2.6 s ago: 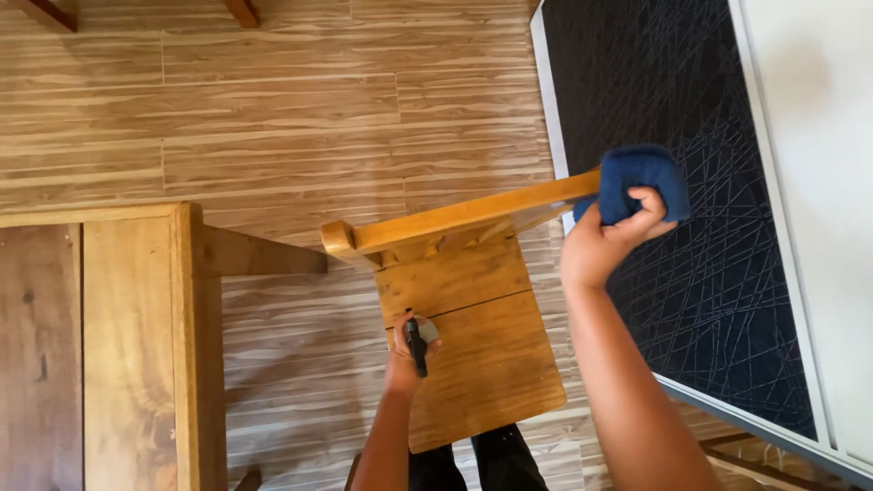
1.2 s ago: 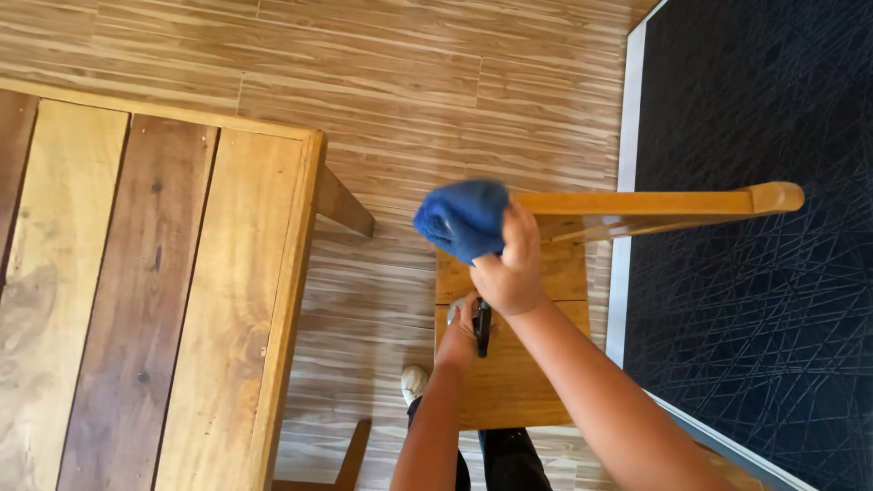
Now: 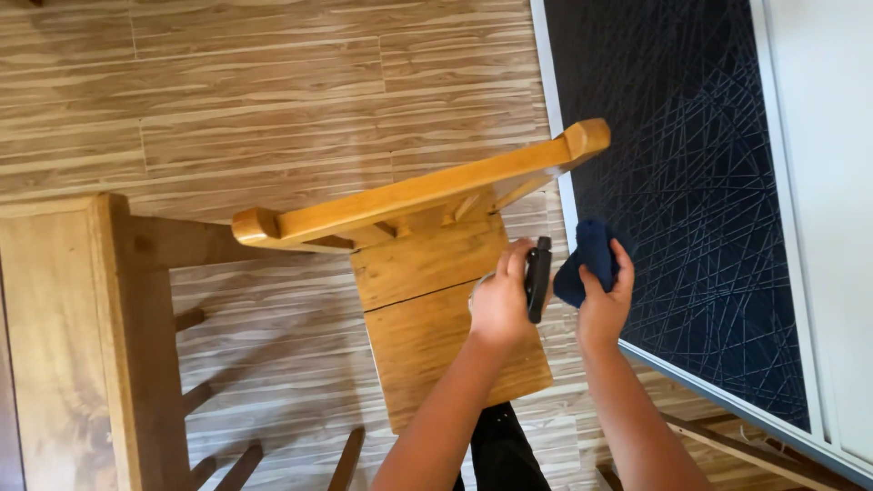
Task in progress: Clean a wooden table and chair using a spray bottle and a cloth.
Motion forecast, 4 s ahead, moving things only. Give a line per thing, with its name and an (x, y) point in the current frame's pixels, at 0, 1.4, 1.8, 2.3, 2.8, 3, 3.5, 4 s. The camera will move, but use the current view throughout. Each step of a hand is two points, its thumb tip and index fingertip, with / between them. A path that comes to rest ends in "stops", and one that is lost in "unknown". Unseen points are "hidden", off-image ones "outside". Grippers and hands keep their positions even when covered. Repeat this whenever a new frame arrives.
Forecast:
blue cloth: (587, 262) (523, 276) (498, 279) (307, 217) (619, 162) (645, 172) (525, 210) (523, 215)
spray bottle with black trigger head: (527, 284) (422, 316) (399, 323) (391, 334) (395, 332) (393, 326) (401, 310) (405, 312)
left hand: (549, 280)/(527, 245) (434, 299)/(402, 283) (407, 307)/(376, 296) (413, 323)/(370, 303) (413, 327)/(376, 305) (413, 320)/(374, 298) (419, 305)/(384, 288) (423, 307)/(384, 293)
right hand: (584, 267)/(614, 241) (516, 285)/(536, 256) (491, 292)/(508, 262) (335, 249)/(300, 209) (582, 176)/(648, 154) (609, 179)/(667, 178) (512, 206)/(527, 199) (528, 200)/(539, 191)

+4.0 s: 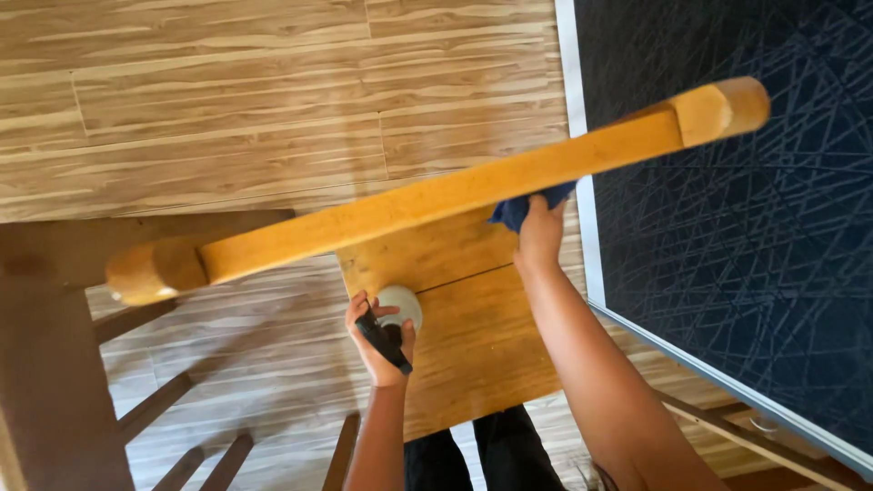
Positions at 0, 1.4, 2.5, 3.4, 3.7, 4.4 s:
blue cloth: (527, 207) (459, 239) (419, 242) (378, 235) (362, 267) (317, 242)
spray bottle with black trigger head: (390, 327) (390, 333) (393, 327) (367, 360) (366, 363) (368, 374)
left hand: (412, 320)/(365, 307) (415, 320)/(366, 304) (415, 314)/(372, 296) (388, 352)/(355, 326) (392, 358)/(354, 328) (391, 368)/(353, 340)
right hand: (533, 190)/(545, 177) (473, 264)/(466, 227) (444, 267)/(432, 254) (389, 258)/(392, 257) (390, 283)/(372, 268) (337, 261)/(336, 259)

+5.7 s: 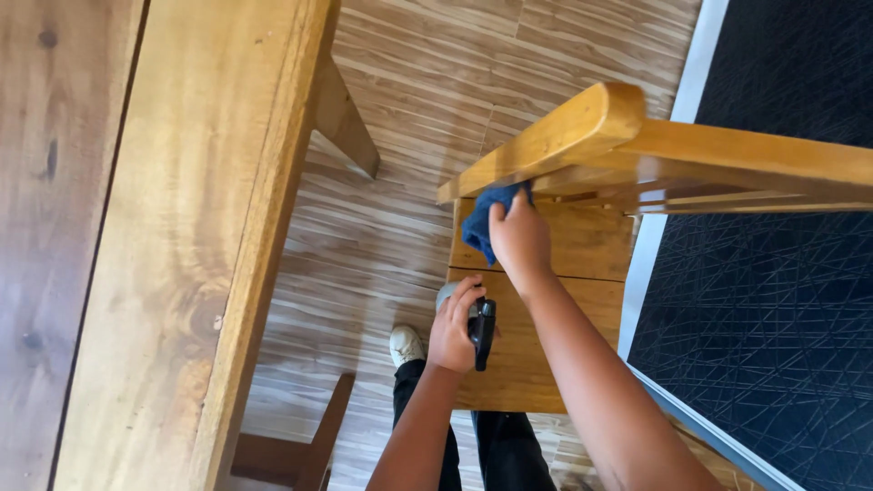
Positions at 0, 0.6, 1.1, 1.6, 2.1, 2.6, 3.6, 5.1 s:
blue cloth: (486, 220) (479, 257) (541, 252) (522, 234) (515, 233) (524, 258) (549, 242) (630, 257)
left hand: (496, 327)/(480, 289) (487, 323)/(475, 291) (484, 320)/(473, 291) (484, 318)/(473, 290) (485, 320)/(473, 292) (479, 318)/(467, 290) (481, 311)/(470, 281) (485, 311)/(475, 280)
right hand: (501, 197)/(510, 193) (485, 255)/(489, 241) (574, 241)/(576, 230) (539, 213)/(555, 195) (521, 211)/(538, 196) (529, 241)/(538, 215) (560, 221)/(567, 203) (640, 256)/(656, 231)

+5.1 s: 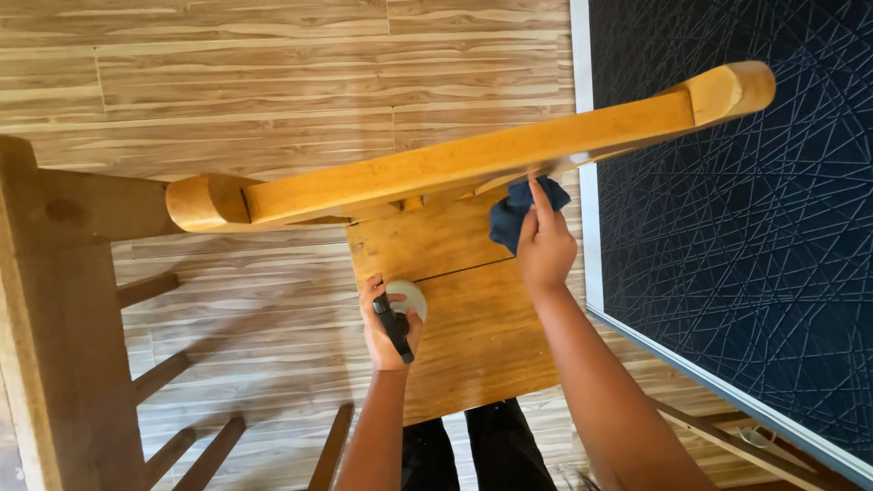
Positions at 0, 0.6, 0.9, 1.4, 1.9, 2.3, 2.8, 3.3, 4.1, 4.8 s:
blue cloth: (521, 213) (499, 214) (497, 251) (524, 199) (516, 192) (405, 223) (497, 185) (371, 297) (568, 284) (599, 317)
spray bottle with black trigger head: (398, 318) (392, 317) (398, 313) (404, 313) (399, 321) (339, 337) (335, 340) (336, 342) (416, 362) (396, 424)
left hand: (410, 309)/(381, 285) (404, 310)/(372, 286) (410, 305)/(379, 283) (418, 306)/(388, 284) (415, 313)/(388, 287) (351, 323)/(315, 303) (346, 325)/(311, 306) (342, 329)/(315, 307) (439, 373)/(435, 338) (418, 431)/(422, 393)
right hand: (532, 208)/(534, 179) (504, 190)/(510, 178) (502, 244)/(506, 217) (500, 216)/(522, 201) (498, 208)/(513, 175) (409, 254)/(402, 219) (477, 201)/(493, 170) (379, 326)/(363, 303) (568, 302)/(575, 275) (598, 331)/(604, 304)

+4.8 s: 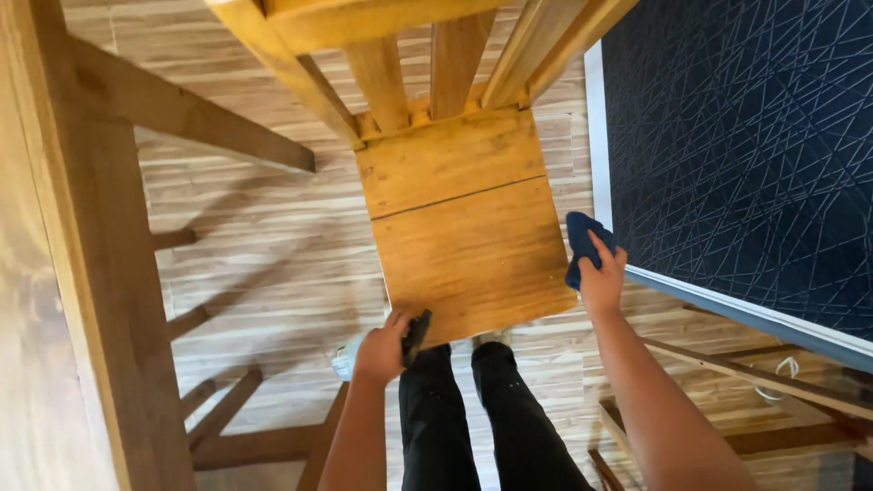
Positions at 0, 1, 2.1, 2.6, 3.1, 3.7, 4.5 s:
blue cloth: (587, 245) (536, 219) (482, 115) (546, 127) (517, 127) (438, 130) (401, 200)
spray bottle with black trigger head: (387, 345) (353, 334) (343, 276) (345, 263) (348, 258) (345, 260) (330, 278)
left hand: (408, 353)/(413, 318) (365, 329)/(334, 310) (353, 263)/(330, 241) (355, 250)/(332, 228) (357, 246)/(338, 223) (353, 248)/(330, 226) (340, 262)/(315, 248)
right hand: (585, 259)/(591, 233) (522, 246)/(524, 215) (472, 140)/(471, 108) (536, 134)/(555, 103) (508, 126)/(520, 103) (420, 148)/(427, 117) (392, 208)/(391, 208)

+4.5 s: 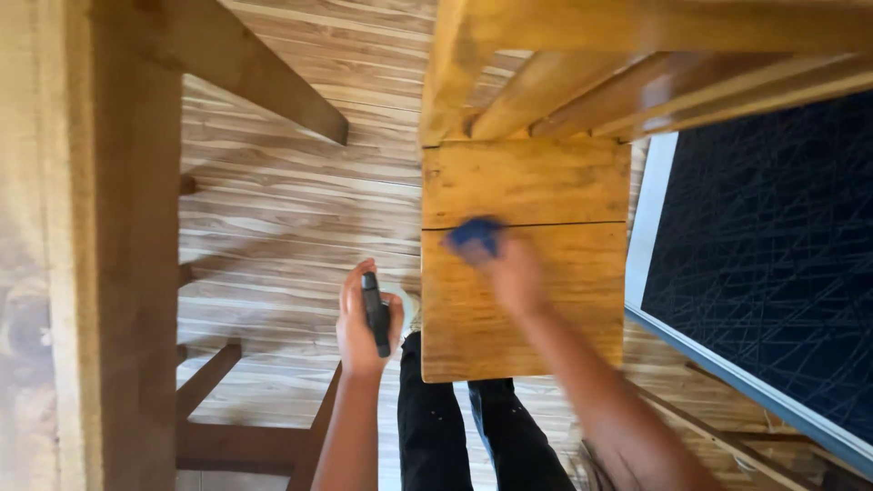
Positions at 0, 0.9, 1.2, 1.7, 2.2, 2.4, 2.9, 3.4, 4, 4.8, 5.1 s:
blue cloth: (475, 236) (528, 272) (454, 237) (516, 332) (521, 347) (586, 270) (463, 334) (505, 217) (617, 189) (637, 169) (469, 188)
spray bottle with black trigger head: (383, 312) (339, 333) (340, 341) (356, 339) (406, 329) (409, 331) (383, 322) (378, 319) (376, 317) (380, 313) (380, 323)
left hand: (396, 295)/(374, 277) (349, 314)/(312, 296) (347, 322)/(299, 306) (367, 321)/(337, 294) (414, 308)/(395, 281) (419, 314)/(392, 284) (396, 301)/(366, 271) (388, 298)/(360, 270) (383, 298)/(356, 267) (390, 296)/(366, 266) (387, 304)/(360, 277)
right hand: (466, 245)/(459, 241) (540, 301)/(539, 279) (451, 254)/(461, 257) (511, 346)/(532, 337) (512, 376)/(505, 347) (577, 298)/(594, 272) (464, 352)/(452, 339) (506, 236)/(497, 218) (589, 212)/(608, 182) (613, 183)/(645, 155) (457, 225)/(457, 187)

